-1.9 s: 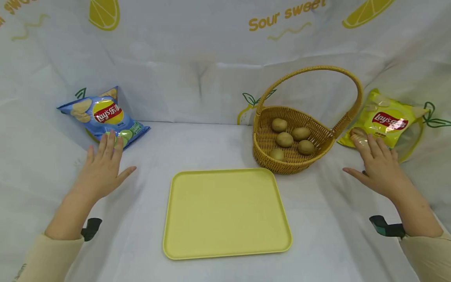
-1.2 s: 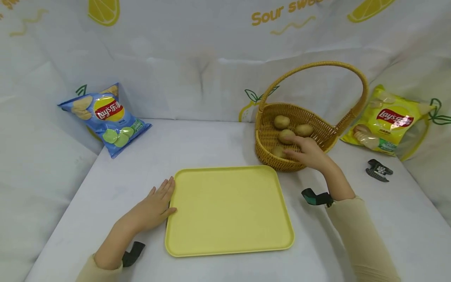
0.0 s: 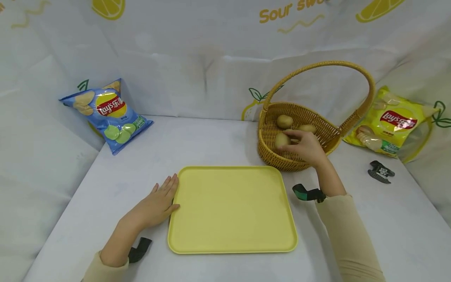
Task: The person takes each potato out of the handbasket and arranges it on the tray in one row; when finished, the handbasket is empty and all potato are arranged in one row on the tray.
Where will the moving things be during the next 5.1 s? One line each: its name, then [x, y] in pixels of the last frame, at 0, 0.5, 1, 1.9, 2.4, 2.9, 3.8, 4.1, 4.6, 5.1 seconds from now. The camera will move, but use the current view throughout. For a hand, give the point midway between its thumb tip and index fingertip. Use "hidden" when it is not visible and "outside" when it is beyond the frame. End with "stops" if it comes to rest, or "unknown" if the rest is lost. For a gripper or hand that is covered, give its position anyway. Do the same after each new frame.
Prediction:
yellow-brown potato: [283, 141] [263, 140] [222, 152] [190, 172] [188, 175] stops
right hand: [286, 139] [267, 137] [224, 151] [191, 171] [190, 174] [191, 173] [228, 158] [256, 150] [294, 137] [313, 136]

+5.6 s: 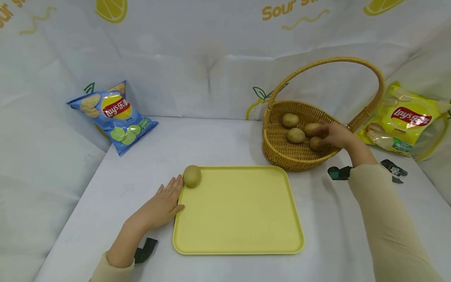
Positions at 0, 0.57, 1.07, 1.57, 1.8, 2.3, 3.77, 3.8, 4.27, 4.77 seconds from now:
yellow-brown potato: [317, 143] [317, 144] [314, 142] [311, 141] [309, 140] [303, 139] [282, 146] [281, 146] [271, 149] [252, 157]
right hand: [319, 139] [320, 139] [318, 138] [316, 136] [315, 135] [310, 135] [290, 144] [290, 145] [279, 147] [259, 155]

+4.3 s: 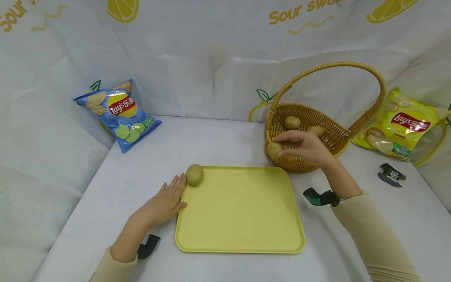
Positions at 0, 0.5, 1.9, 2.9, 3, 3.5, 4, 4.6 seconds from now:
yellow-brown potato: [275, 150] [257, 157] [218, 171] [210, 173] stops
right hand: [282, 148] [263, 156] [222, 169] [213, 173] [213, 173] [213, 173] [216, 171] [215, 170]

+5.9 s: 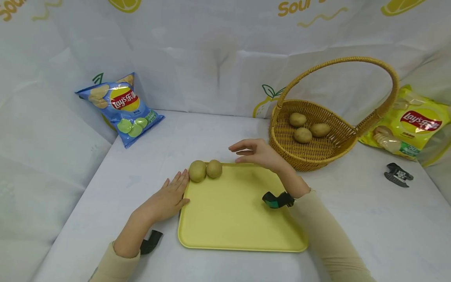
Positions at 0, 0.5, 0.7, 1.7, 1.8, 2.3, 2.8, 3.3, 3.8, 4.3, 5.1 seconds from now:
yellow-brown potato: [303, 136] [303, 136] [303, 136] [303, 136] [303, 136] [303, 136] [303, 136] [302, 135] [299, 137] [299, 138] [295, 132]
right hand: [238, 155] [261, 147] [271, 145] [313, 138] [313, 137] [314, 130] [311, 128] [309, 130] [306, 135] [306, 136] [302, 130]

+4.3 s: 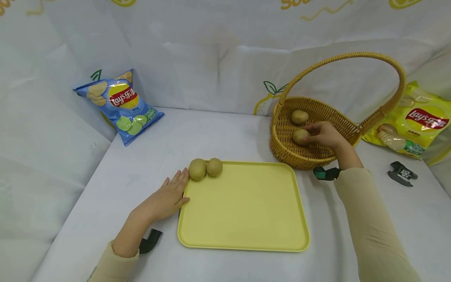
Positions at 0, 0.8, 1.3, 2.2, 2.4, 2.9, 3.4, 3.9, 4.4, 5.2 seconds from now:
yellow-brown potato: [301, 137] [297, 131] [294, 129] [275, 135] [268, 138] [253, 146] [238, 161] [231, 169] stops
right hand: [308, 134] [304, 128] [301, 127] [283, 132] [276, 135] [260, 146] [243, 160] [237, 169] [238, 167] [242, 162]

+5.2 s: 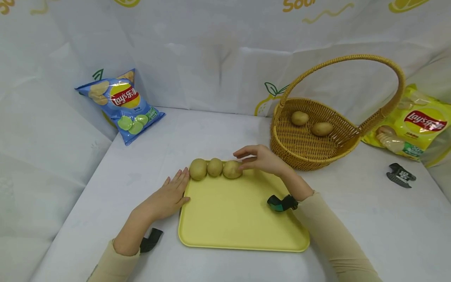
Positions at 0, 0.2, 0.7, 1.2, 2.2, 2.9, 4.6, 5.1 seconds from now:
yellow-brown potato: [322, 128] [322, 128] [322, 128] [322, 128] [322, 128] [312, 135] [302, 128] [297, 129]
right hand: [242, 162] [246, 158] [260, 146] [288, 135] [329, 121] [321, 127] [312, 130] [306, 131]

